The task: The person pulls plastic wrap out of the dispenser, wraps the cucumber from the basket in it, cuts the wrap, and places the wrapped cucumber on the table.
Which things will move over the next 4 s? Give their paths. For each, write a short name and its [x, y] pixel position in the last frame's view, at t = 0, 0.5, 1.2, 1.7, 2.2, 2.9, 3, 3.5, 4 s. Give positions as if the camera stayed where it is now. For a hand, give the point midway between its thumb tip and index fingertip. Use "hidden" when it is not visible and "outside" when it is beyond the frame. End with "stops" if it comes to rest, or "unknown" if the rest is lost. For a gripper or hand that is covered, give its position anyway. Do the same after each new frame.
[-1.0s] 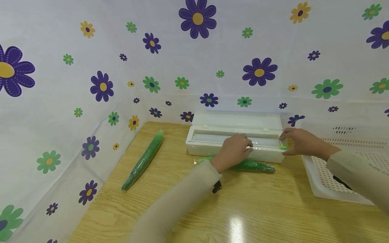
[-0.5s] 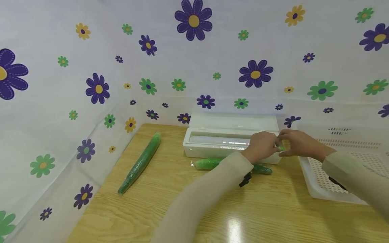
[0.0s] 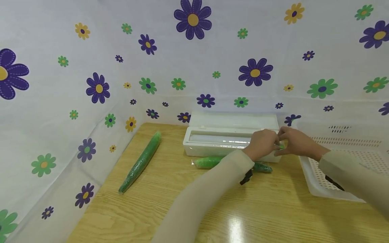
green cutter slider: [281, 146] [278, 146] [259, 145] [233, 144] [220, 142] [187, 141] stops
left hand: [268, 146] [264, 146] [247, 145] [223, 144] [211, 142] [180, 140] [181, 140] [184, 135] [217, 160]

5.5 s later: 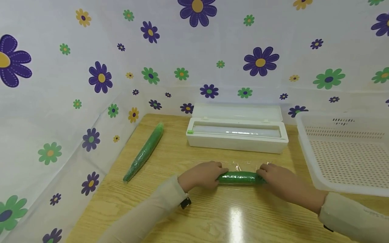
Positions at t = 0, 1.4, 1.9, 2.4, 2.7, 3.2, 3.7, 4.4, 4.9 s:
plastic-wrapped cucumber: [237, 178] [234, 171] [236, 168] [236, 165] [236, 164] [236, 168] [236, 167] [236, 165] [236, 163]
left hand: [216, 172] [213, 167] [217, 163] [216, 159] [217, 160] [218, 164] [216, 162] [214, 158] [214, 158]
right hand: [251, 175] [249, 166] [250, 163] [252, 161] [252, 162] [253, 164] [258, 165] [256, 165] [252, 163]

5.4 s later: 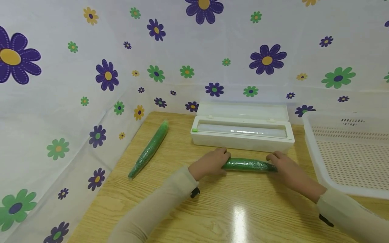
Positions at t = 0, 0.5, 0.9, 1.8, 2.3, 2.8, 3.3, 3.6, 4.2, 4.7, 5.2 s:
left hand: [220, 164] [221, 158] [222, 158] [222, 159] [222, 158] [222, 159] [196, 157] [196, 153] [196, 156] [194, 159] [196, 160]
right hand: [259, 163] [263, 160] [264, 162] [268, 171] [265, 164] [254, 162] unknown

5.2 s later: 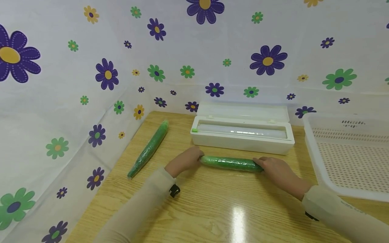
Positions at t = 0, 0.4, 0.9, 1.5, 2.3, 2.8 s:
left hand: [195, 160] [193, 158] [195, 163] [192, 161] [215, 164] [209, 161]

